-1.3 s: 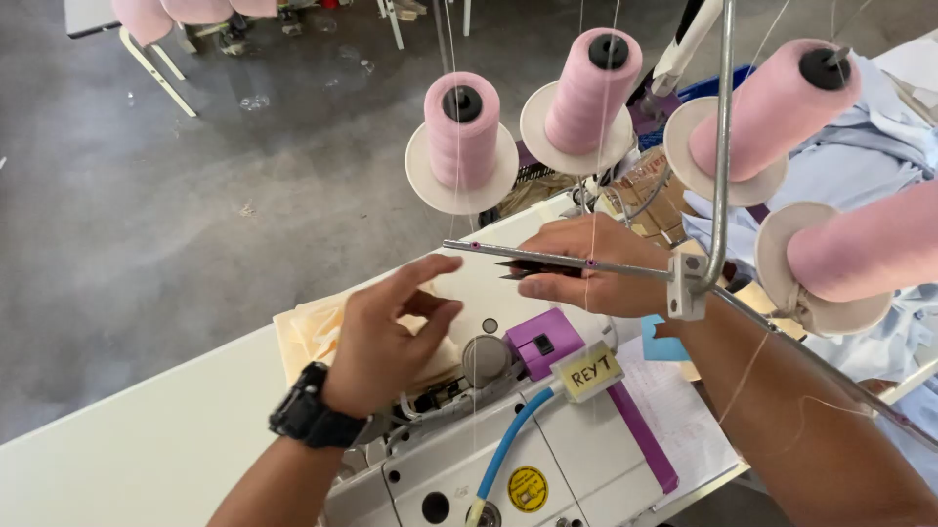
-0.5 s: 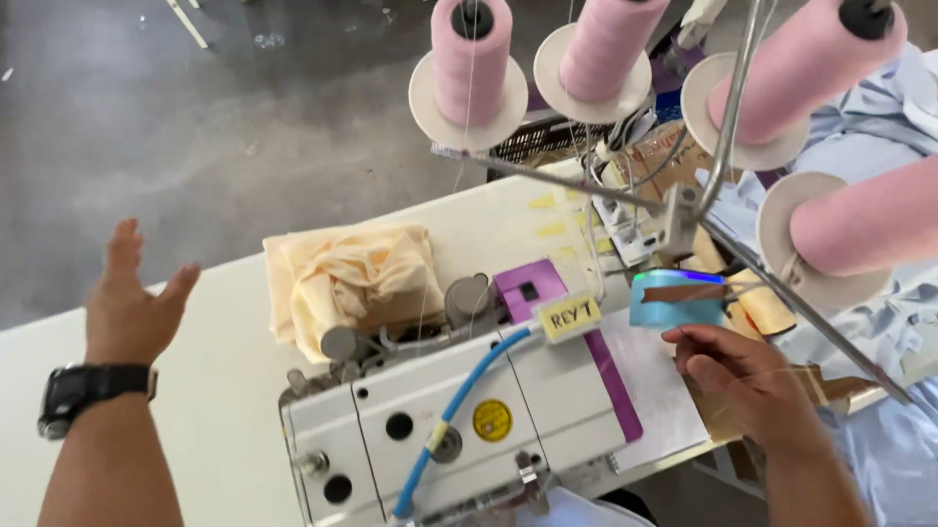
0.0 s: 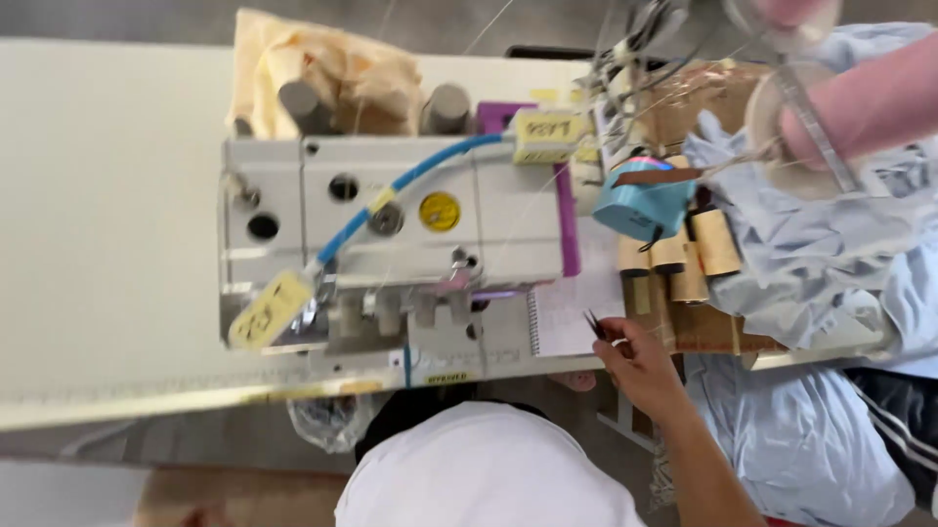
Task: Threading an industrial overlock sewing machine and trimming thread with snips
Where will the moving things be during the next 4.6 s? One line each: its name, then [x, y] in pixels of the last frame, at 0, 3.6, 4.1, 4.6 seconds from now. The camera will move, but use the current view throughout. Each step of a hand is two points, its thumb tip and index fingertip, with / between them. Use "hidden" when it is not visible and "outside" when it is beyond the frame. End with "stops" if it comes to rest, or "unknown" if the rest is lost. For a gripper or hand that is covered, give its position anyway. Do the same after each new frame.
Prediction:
red and black thread snips: [599, 329] [573, 302] stops
metal tweezers: hidden [207, 276] [206, 266] [276, 450]
left hand: [245, 503]/[237, 502] [135, 446]/[144, 430] [213, 292]/[201, 295] [254, 417]/[247, 424]
right hand: [599, 343]/[599, 325] [425, 424]/[435, 408] [306, 427]/[318, 410] [285, 449]/[280, 428]

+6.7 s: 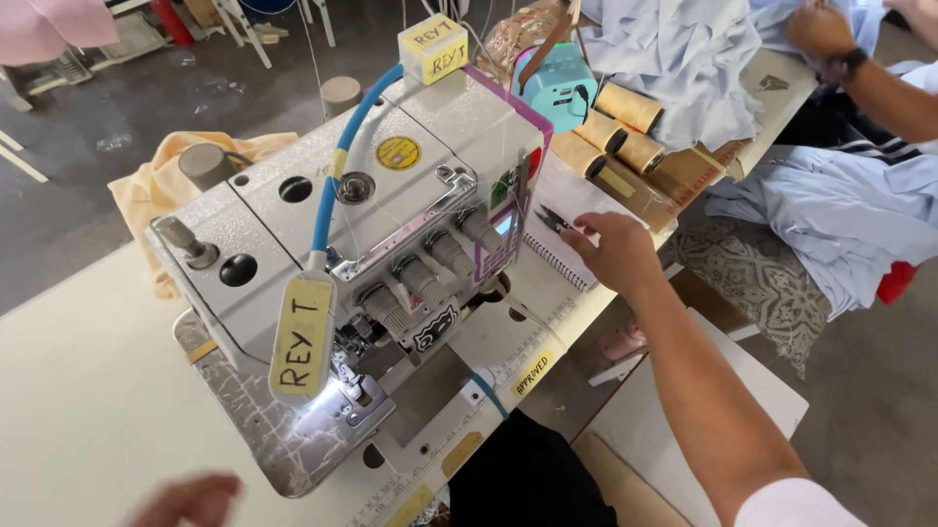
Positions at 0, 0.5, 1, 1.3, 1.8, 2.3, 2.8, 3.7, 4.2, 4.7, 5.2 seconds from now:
red and black thread snips: [564, 225] [591, 276] [400, 453] [483, 415] [485, 422] [485, 424] [475, 416] [488, 403] [487, 407] [482, 403] [336, 414]
metal presser foot arm: [349, 385] [349, 385] [349, 385] [269, 373] [177, 405] stops
left hand: [188, 465]/[210, 460] [167, 209]/[183, 238] [170, 225]/[166, 272] [258, 381]/[194, 364] [343, 397]/[322, 432] [325, 376]/[307, 393] [315, 388]/[310, 389] [274, 397]/[279, 395] [304, 385]/[297, 391] [145, 480]/[143, 521] outside
right hand: [564, 234]/[576, 223] [572, 289]/[581, 296] [362, 509]/[341, 416] [447, 478]/[439, 430] [458, 465]/[453, 443] [458, 461]/[451, 446] [450, 454]/[450, 444] [445, 447]/[458, 461] [450, 454]/[456, 458] [468, 439]/[453, 430] [326, 457]/[313, 432]

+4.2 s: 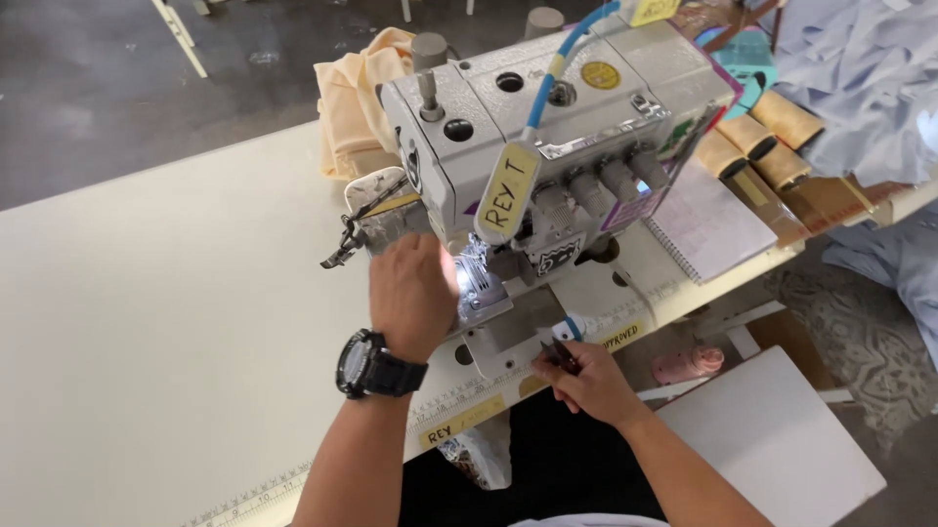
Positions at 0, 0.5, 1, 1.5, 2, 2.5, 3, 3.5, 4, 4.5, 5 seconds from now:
red and black thread snips: [563, 356] [561, 342] [444, 300] [462, 310] [627, 311] [546, 307] [503, 292] [487, 294] [508, 379] [495, 291] [490, 288]
left hand: [438, 265]/[431, 267] [316, 288]/[310, 316] [360, 364]/[349, 405] [401, 383]/[390, 404] [533, 339]/[529, 297] [505, 337]/[467, 281] [469, 345]/[437, 297] [450, 340]/[421, 293] [461, 282]/[438, 266] [431, 288]/[395, 260] [430, 286]/[395, 261]
right hand: [537, 368]/[540, 375] [565, 355]/[544, 350] [459, 314]/[456, 290] [468, 324]/[470, 307] [613, 322]/[615, 303] [536, 325]/[539, 289] [495, 302]/[501, 287] [473, 308]/[477, 291] [490, 394]/[483, 382] [490, 295]/[491, 287] [487, 295]/[489, 289]

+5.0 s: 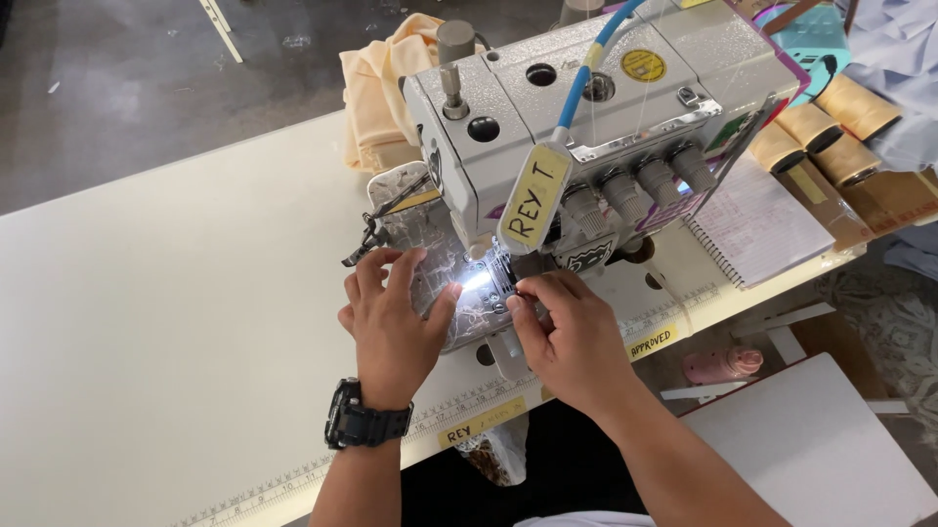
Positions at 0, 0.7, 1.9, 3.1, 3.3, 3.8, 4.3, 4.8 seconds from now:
red and black thread snips: [519, 290] [496, 322] [558, 385] [604, 381] [611, 374] [610, 366] [628, 358] [403, 404]
pale sewing thread strands: [454, 300] [454, 300] [453, 266] [483, 251] [461, 266] [451, 243] [466, 245] [468, 281]
left hand: [455, 285]/[420, 257] [444, 274]/[427, 250] [451, 301]/[437, 274] [491, 262]/[459, 284] [470, 309]/[456, 273] [418, 350]/[411, 354] [461, 246]/[462, 240] [469, 279]/[463, 283]
right hand: [515, 298]/[518, 291] [487, 328]/[482, 322] [547, 402]/[544, 386] [601, 396]/[597, 377] [607, 390]/[603, 375] [610, 383]/[604, 368] [623, 377]/[615, 358] [403, 419]/[389, 347]

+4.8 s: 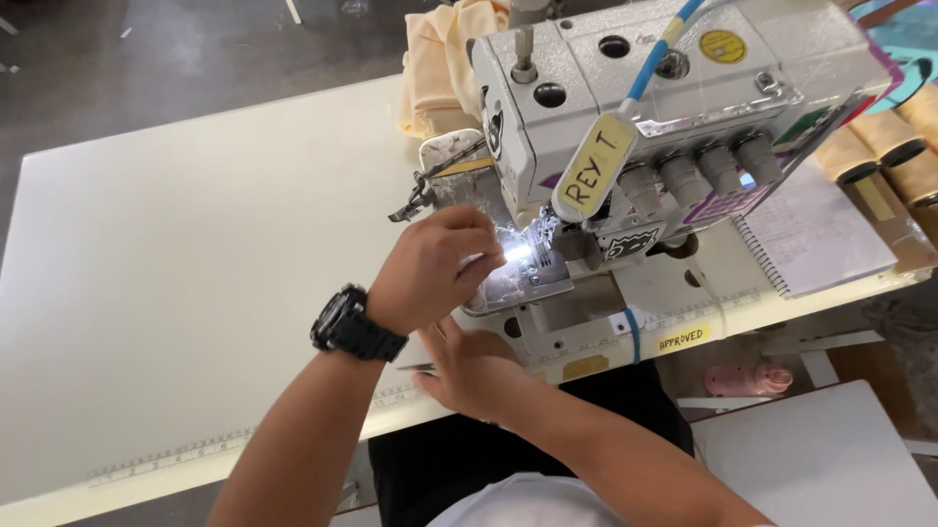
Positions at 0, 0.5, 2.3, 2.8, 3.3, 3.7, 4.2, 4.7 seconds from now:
red and black thread snips: [422, 369] [469, 409] [509, 407] [494, 404] [532, 423] [566, 440] [524, 348] [550, 408]
pale sewing thread strands: [501, 258] [501, 264] [516, 306] [517, 303] [534, 323] [500, 322] [523, 314] [527, 347]
left hand: [503, 255]/[497, 259] [499, 268]/[486, 277] unknown
right hand: [421, 384]/[416, 314] [451, 439]/[453, 337] [507, 370]/[497, 366] [487, 358]/[489, 354] [519, 456]/[521, 455] [533, 437]/[534, 423] [496, 349]/[480, 344] [519, 404]/[511, 411]

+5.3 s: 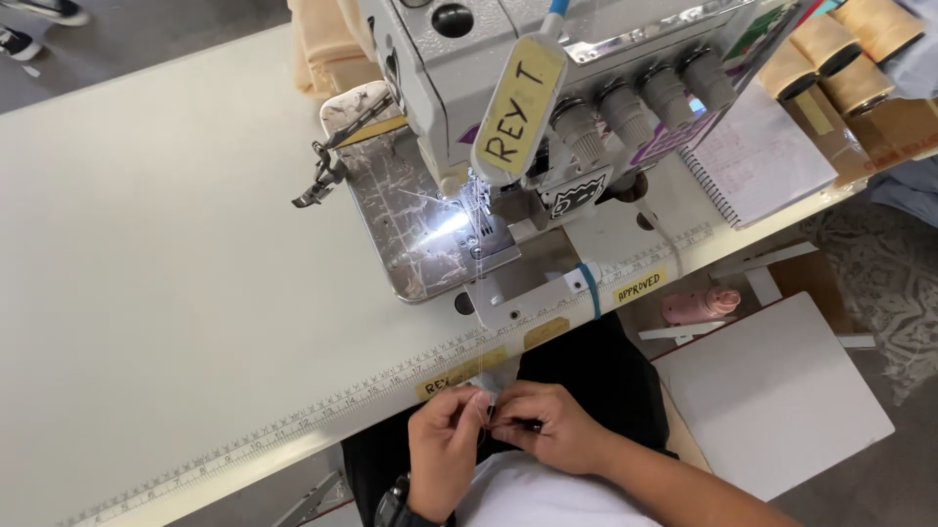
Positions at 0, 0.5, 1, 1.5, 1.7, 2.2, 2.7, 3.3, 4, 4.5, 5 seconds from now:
red and black thread snips: [519, 425] [516, 347] [529, 400] [504, 362] [504, 362] [504, 397] [611, 246] [639, 244] [615, 269] [513, 345] [546, 274]
pale sewing thread strands: [481, 334] [476, 306] [482, 304] [481, 311] [481, 310] [475, 316] [529, 286] hidden hidden hidden hidden
left hand: [481, 398]/[490, 406] [461, 467]/[460, 474] [496, 360]/[502, 361] [487, 381]/[489, 384] [487, 379]/[488, 382] [486, 391]/[489, 383] [481, 367]/[491, 337] [562, 315]/[575, 295] [483, 328]/[499, 286] [405, 368]/[403, 355] [481, 244]/[449, 227]
right hand: [494, 427]/[494, 425] [479, 350]/[477, 352] [499, 399]/[498, 407] [493, 369]/[475, 348] [487, 371]/[473, 353] [500, 435]/[464, 384] [594, 259]/[580, 248] [604, 248]/[601, 221] [590, 270]/[591, 255] [518, 347]/[489, 317] [519, 261]/[516, 255]

